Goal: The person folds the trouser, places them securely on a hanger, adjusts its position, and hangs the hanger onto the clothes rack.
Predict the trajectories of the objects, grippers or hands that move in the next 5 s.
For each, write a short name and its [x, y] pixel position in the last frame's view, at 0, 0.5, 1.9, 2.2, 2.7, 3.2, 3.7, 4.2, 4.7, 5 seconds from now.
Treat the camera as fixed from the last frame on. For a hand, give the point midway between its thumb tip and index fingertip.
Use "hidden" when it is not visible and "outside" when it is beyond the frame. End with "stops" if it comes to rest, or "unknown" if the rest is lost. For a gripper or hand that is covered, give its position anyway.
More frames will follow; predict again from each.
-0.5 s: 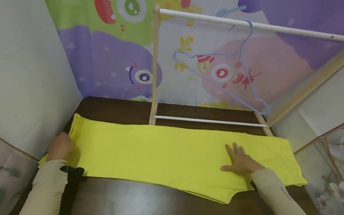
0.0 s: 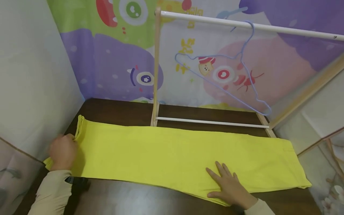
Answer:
left hand: [75, 139] [79, 140] [72, 146] [72, 145] [69, 145] [69, 144] [68, 147] [73, 146] [73, 145] [75, 142]
right hand: [203, 178] [248, 166] [255, 159] [230, 163] [187, 177] [252, 159] [264, 158] [264, 158] [261, 158] [259, 156]

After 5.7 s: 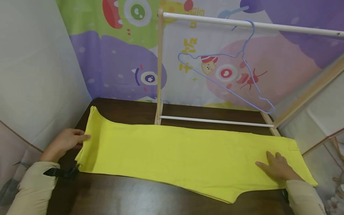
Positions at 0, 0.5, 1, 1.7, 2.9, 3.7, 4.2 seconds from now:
yellow trousers: [184, 157] [184, 157] [185, 156] [187, 158] [193, 158] [200, 160] [204, 160]
left hand: [91, 135] [96, 129] [99, 127] [106, 124] [128, 120] [152, 119] [168, 119]

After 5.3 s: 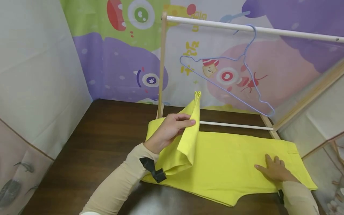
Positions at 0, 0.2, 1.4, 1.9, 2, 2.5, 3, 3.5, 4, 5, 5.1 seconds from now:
yellow trousers: [212, 161] [212, 161] [214, 162] [215, 162] [215, 162] [217, 163] [216, 164] [216, 163] [217, 161] [219, 158] [219, 158]
left hand: [192, 120] [193, 123] [194, 130] [197, 135] [198, 136] [200, 140] [202, 142] [204, 146] [203, 146] [174, 136] [171, 136]
right hand: [255, 157] [255, 157] [236, 135] [228, 124] [225, 123] [211, 122] [202, 125] [201, 131] [203, 131] [217, 133] [219, 132]

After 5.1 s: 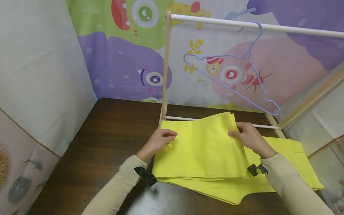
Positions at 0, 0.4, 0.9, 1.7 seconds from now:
yellow trousers: [224, 157] [226, 157] [229, 156] [234, 158]
left hand: [175, 135] [165, 134] [166, 136] [172, 140]
right hand: [223, 131] [229, 129] [245, 129] [262, 136]

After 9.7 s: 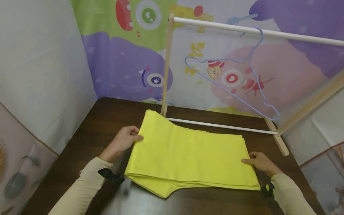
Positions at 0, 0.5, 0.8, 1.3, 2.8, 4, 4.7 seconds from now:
yellow trousers: [191, 157] [184, 155] stops
left hand: [142, 134] [133, 134] [131, 140] [130, 143] stops
right hand: [239, 157] [232, 155] [232, 155] [232, 155] [232, 154] [263, 131] [278, 103]

